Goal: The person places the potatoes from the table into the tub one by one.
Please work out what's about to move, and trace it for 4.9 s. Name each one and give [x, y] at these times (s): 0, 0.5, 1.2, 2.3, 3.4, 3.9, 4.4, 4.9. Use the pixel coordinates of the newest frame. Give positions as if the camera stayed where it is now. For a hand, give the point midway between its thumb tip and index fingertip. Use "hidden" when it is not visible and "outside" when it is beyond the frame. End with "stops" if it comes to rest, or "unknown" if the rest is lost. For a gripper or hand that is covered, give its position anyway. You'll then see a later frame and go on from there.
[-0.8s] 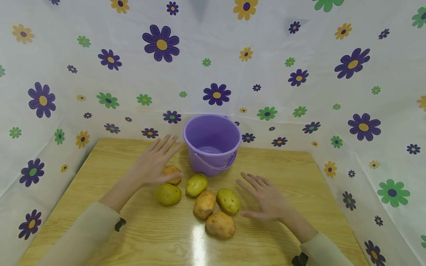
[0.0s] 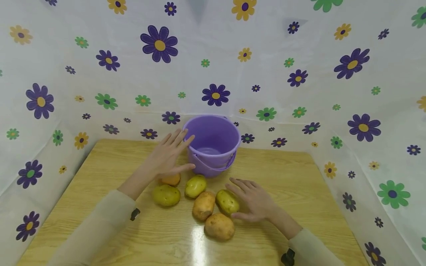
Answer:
yellow-green potato: [228, 202] [228, 202] [227, 202] [227, 201] [228, 197] [230, 190] [232, 182] [232, 175]
right hand: [228, 197] [225, 198] [223, 198] [223, 199] [224, 197] [227, 191] [228, 182] [227, 176]

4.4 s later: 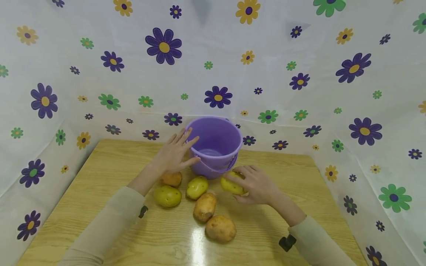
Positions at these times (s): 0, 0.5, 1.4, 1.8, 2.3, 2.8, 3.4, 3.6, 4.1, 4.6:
yellow-green potato: [234, 183] [234, 177] [229, 163] [225, 156] [223, 148] [218, 142] [216, 140] [215, 141] [214, 143] hidden
right hand: [229, 184] [229, 178] [225, 164] [220, 157] [219, 149] [215, 142] stops

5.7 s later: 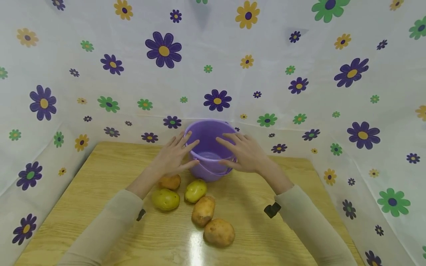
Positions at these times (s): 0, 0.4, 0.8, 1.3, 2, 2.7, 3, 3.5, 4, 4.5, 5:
large brown potato: [219, 233] [219, 233] [219, 233] [219, 233] [219, 233] [219, 233] [219, 233] [219, 234] [220, 236] [222, 233] [225, 222]
right hand: [219, 150] [222, 159] [224, 169] [226, 183] [223, 206] [216, 224] [214, 229] [213, 232] [215, 233] [218, 231] [221, 220]

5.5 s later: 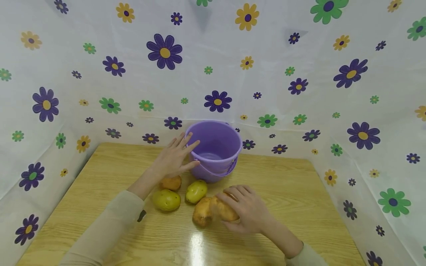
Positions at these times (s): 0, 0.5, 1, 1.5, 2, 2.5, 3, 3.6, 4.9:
large brown potato: [225, 208] [225, 193] [227, 177] [225, 164] [224, 151] [222, 143] [220, 139] [218, 141] [205, 154]
right hand: [220, 206] [220, 191] [222, 175] [220, 161] [221, 148] [219, 142] [217, 138] [216, 140] [215, 141]

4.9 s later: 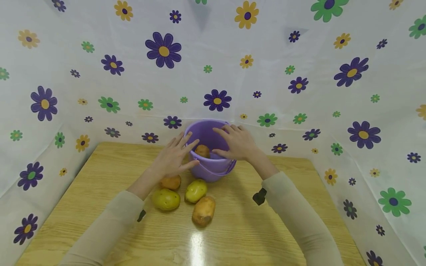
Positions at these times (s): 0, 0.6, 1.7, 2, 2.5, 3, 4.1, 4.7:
right hand: [214, 140] [215, 146] [214, 171] [212, 179] [210, 194] [206, 205] [198, 214] [199, 216]

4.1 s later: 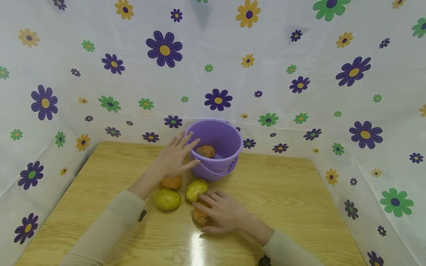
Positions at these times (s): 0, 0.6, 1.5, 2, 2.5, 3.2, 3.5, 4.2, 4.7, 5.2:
orange-brown potato: [203, 212] [203, 213] [208, 216] [210, 213] [213, 206] [216, 193] [218, 184] [220, 170] [222, 160] [224, 151]
right hand: [199, 214] [199, 215] [206, 216] [208, 213] [211, 208] [213, 195] [215, 185] [216, 172] [217, 162] [219, 152]

